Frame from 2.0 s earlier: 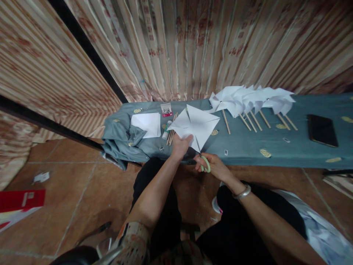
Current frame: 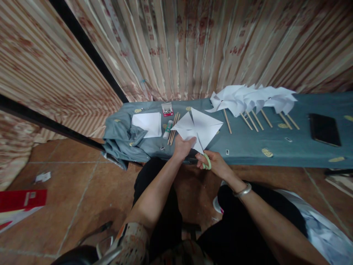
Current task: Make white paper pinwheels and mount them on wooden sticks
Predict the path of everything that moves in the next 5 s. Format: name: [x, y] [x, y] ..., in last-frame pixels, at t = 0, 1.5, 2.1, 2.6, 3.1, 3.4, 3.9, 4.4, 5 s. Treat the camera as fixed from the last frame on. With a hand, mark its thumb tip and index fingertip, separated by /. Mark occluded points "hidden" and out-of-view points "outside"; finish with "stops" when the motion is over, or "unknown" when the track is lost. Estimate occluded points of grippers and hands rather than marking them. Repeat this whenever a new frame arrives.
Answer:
white paper square with diagonal cuts: [196, 128] [197, 129] [197, 129] [191, 129] [186, 136] [192, 131] [197, 130] stops
green-handled scissors: [204, 155] [204, 154] [204, 154] [202, 159] [228, 145] [228, 140] [222, 131] stops
left hand: [195, 138]/[192, 133] [196, 139]/[193, 134] [196, 139]/[192, 134] [192, 137]/[188, 131] [187, 143]/[183, 137] [195, 138]/[191, 131] [189, 142]/[186, 137] [196, 151]/[200, 141] [202, 146]/[203, 137]
right hand: [195, 156]/[199, 163] [195, 156]/[199, 164] [196, 155]/[200, 164] [194, 161]/[196, 163] [227, 151]/[231, 146] [226, 144]/[231, 142] [222, 136]/[228, 132] [223, 137]/[229, 136] [223, 138]/[229, 135]

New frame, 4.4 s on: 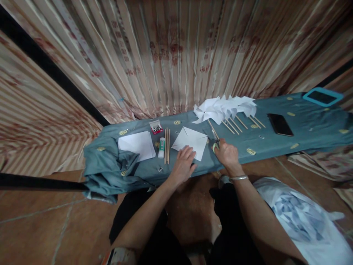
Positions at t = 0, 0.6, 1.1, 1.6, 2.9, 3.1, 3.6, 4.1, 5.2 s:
green and white glue stick: [162, 147] [162, 147] [162, 147] [162, 147] [162, 147] [162, 147] [162, 147] [161, 148] [189, 148]
white glue stick cap: [161, 155] [161, 155] [161, 155] [161, 155] [161, 155] [161, 155] [161, 155] [160, 156] [180, 150]
left hand: [195, 164]/[196, 153] [199, 158]/[197, 148] [197, 158]/[195, 148] [197, 161]/[195, 151] [191, 159]/[193, 152] [192, 162]/[192, 154] [155, 150]/[158, 143] [157, 145]/[160, 144] [186, 150]/[183, 146]
right hand: [215, 146]/[219, 143] [215, 146]/[219, 142] [214, 147]/[218, 140] [213, 144]/[216, 144] [205, 146]/[202, 138] [193, 147]/[190, 139] [198, 144]/[197, 135] [194, 145]/[194, 138] [191, 147]/[188, 145]

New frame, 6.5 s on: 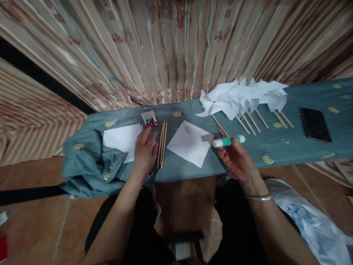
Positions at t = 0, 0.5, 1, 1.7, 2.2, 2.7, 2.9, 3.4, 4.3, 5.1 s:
green and white glue stick: [228, 141] [211, 137] [207, 133] [201, 133] [200, 133] [197, 135] [197, 136] [196, 138] [201, 133] [202, 135]
left hand: [157, 143]/[159, 133] [196, 164]/[197, 150] [197, 164]/[198, 151] [197, 164]/[198, 153] [196, 164]/[197, 153] [197, 164]/[196, 154] [196, 164]/[195, 155] [196, 163]/[195, 155] [197, 164]/[198, 152] [197, 164]/[197, 152]
right hand: [234, 139]/[229, 141] [213, 132]/[209, 138] [199, 135]/[201, 134] [193, 138]/[196, 136] [192, 138]/[195, 137] [189, 139]/[193, 139] [189, 140]/[192, 139] [188, 142]/[192, 140] [192, 137]/[195, 136] [194, 139]/[198, 136]

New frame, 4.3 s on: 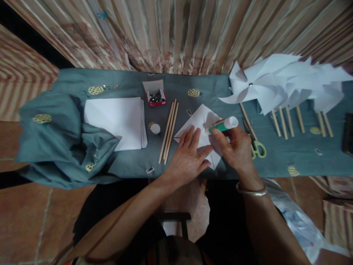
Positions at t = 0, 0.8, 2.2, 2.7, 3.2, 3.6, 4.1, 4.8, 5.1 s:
green and white glue stick: [223, 126] [224, 128] [217, 128] [234, 123] [226, 128] [224, 128] [227, 132] [214, 149] [213, 148]
white glue stick cap: [156, 129] [156, 129] [156, 129] [156, 129] [156, 129] [156, 129] [156, 129] [172, 135] [184, 146]
left hand: [208, 163]/[212, 149] [208, 164]/[211, 148] [208, 163]/[208, 151] [208, 164]/[212, 149] [207, 163]/[211, 148] [207, 163]/[211, 148] [190, 151]/[194, 137] [173, 140]/[173, 125] [189, 153]/[186, 138]
right hand: [213, 130]/[214, 128] [214, 133]/[218, 129] [207, 134]/[210, 133] [230, 122]/[228, 124] [217, 130]/[217, 131] [221, 128]/[218, 129] [227, 132]/[224, 131] [216, 152]/[212, 144] [218, 152]/[216, 146]

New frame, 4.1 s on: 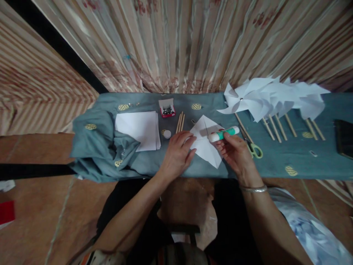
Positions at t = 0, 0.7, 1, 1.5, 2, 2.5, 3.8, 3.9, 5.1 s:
green and white glue stick: [224, 134] [213, 145] [213, 145] [212, 147] [201, 151] [166, 131] [172, 132] stops
white glue stick cap: [167, 134] [181, 137] [191, 144] [193, 145] [187, 152] [159, 137] [167, 141] stops
left hand: [196, 150]/[199, 139] [183, 140]/[182, 130] [195, 148]/[192, 139] [196, 149]/[193, 140] [195, 156]/[194, 148] [164, 136]/[160, 135] [210, 157]/[209, 155] [210, 157]/[209, 156] [204, 151]/[209, 149]
right hand: [223, 133]/[222, 134] [215, 147]/[213, 143] [217, 147]/[216, 144] [214, 149]/[214, 144] [203, 153]/[202, 147] [215, 149]/[213, 139] [219, 158]/[214, 149] [217, 156]/[214, 150] [214, 145]/[213, 144]

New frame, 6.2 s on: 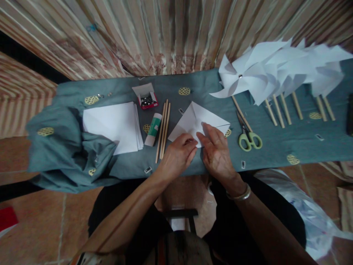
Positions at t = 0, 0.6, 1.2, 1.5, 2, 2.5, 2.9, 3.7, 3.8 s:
white paper square with diagonal cuts: [199, 130] [199, 131] [205, 137] stops
left hand: [195, 149]/[199, 145] [195, 149]/[198, 146] [184, 141]/[195, 136] [206, 167]/[205, 160] [203, 159]/[202, 159] [202, 163]/[203, 162] [204, 164]/[207, 158] [205, 164]/[207, 162] [206, 164]/[207, 162]
right hand: [204, 145]/[193, 133] [218, 130]/[216, 115] [227, 139]/[227, 129] [227, 145]/[228, 135] [233, 147]/[229, 134] [220, 153]/[221, 149] [213, 146]/[211, 144] [211, 144]/[210, 144] [211, 143]/[210, 144]

